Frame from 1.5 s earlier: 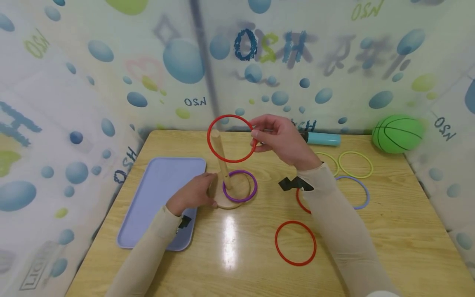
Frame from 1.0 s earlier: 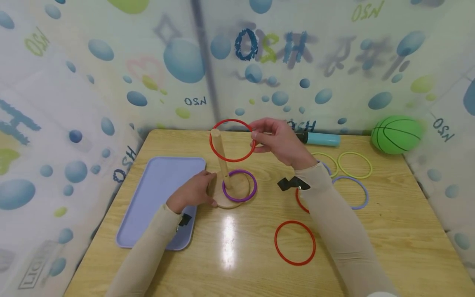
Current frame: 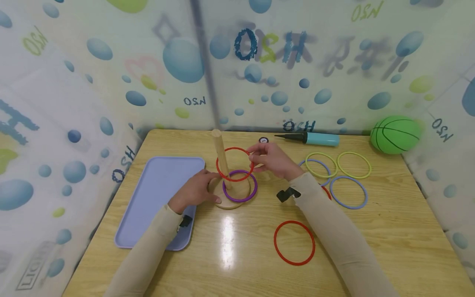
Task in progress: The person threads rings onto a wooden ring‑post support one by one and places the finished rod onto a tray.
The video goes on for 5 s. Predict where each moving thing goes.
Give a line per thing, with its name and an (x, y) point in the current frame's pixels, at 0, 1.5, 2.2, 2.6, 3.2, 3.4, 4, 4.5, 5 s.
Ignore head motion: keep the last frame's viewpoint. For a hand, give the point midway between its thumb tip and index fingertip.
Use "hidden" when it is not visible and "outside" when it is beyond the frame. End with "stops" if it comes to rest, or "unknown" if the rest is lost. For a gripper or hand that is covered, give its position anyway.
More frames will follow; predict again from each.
red plastic ring: (235, 164) (241, 184) stops
red plastic ring: (295, 243) (295, 243) (295, 243) (295, 243) (295, 243) (295, 243) (293, 231) (290, 222) (283, 213)
right hand: (244, 156) (250, 175) (267, 182) (277, 194) (284, 213) (285, 218) (283, 211) (281, 202) (282, 194)

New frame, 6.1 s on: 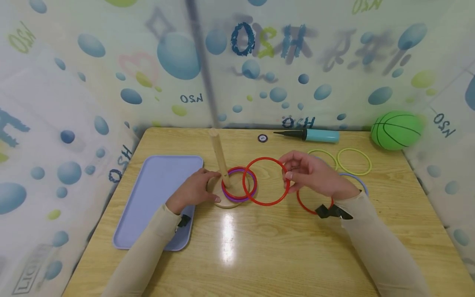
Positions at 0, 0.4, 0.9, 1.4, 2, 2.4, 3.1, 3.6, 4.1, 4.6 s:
red plastic ring: (266, 181) (260, 168) (242, 143) (222, 141) (229, 155) (236, 167) (239, 179) stops
right hand: (278, 170) (273, 157) (260, 134) (239, 133) (241, 147) (246, 159) (247, 170) (248, 172) (257, 172) (271, 175)

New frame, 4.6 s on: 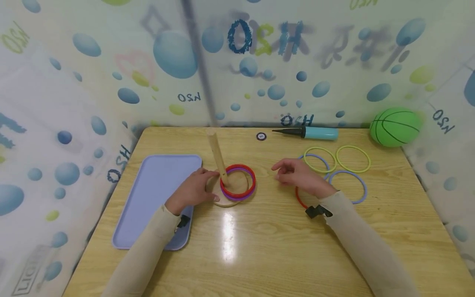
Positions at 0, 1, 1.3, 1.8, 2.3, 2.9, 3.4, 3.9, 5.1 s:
red plastic ring: (314, 195) (314, 195) (314, 195) (311, 197) (313, 206) (307, 199) (303, 191) (294, 188) (258, 162)
right hand: (270, 173) (311, 179) (316, 181) (316, 187) (315, 191) (313, 187) (310, 180) (302, 175) (275, 151)

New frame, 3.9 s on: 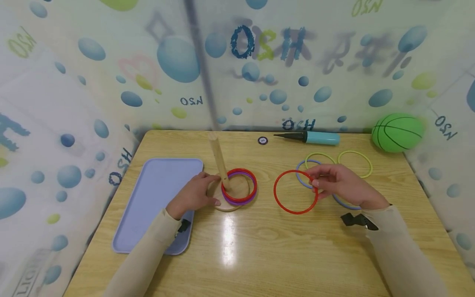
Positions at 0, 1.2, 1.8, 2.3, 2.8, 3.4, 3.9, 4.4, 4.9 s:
red plastic ring: (296, 192) (260, 166) (231, 143) (225, 141) (232, 154) (238, 171) (239, 182) stops
right hand: (304, 180) (277, 155) (253, 135) (244, 134) (248, 146) (250, 164) (248, 173) (249, 174) (253, 176)

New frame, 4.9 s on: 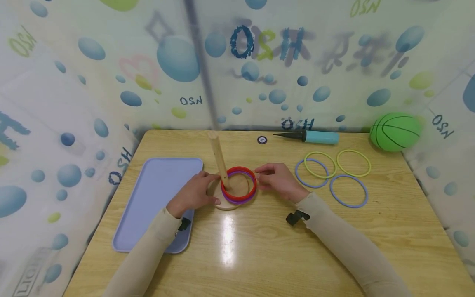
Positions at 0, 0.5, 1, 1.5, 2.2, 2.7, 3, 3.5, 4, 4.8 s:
yellow plastic ring: (321, 165) (321, 165) (321, 165) (321, 165) (321, 165) (317, 170) (315, 171) (309, 170) (301, 168) (284, 161)
right hand: (252, 175) (263, 175) (287, 171) (310, 160) (319, 150) (319, 158) (318, 158) (314, 159) (309, 159) (296, 152)

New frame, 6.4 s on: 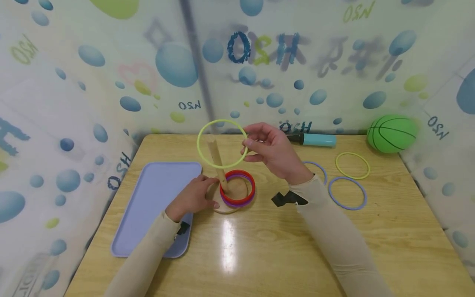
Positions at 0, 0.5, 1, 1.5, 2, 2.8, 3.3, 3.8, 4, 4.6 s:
yellow plastic ring: (223, 144) (227, 155) (234, 164) (236, 181) (237, 185) stops
right hand: (242, 137) (241, 148) (246, 157) (245, 171) (247, 175) (254, 174) (271, 170) (301, 170) (313, 167) (341, 155)

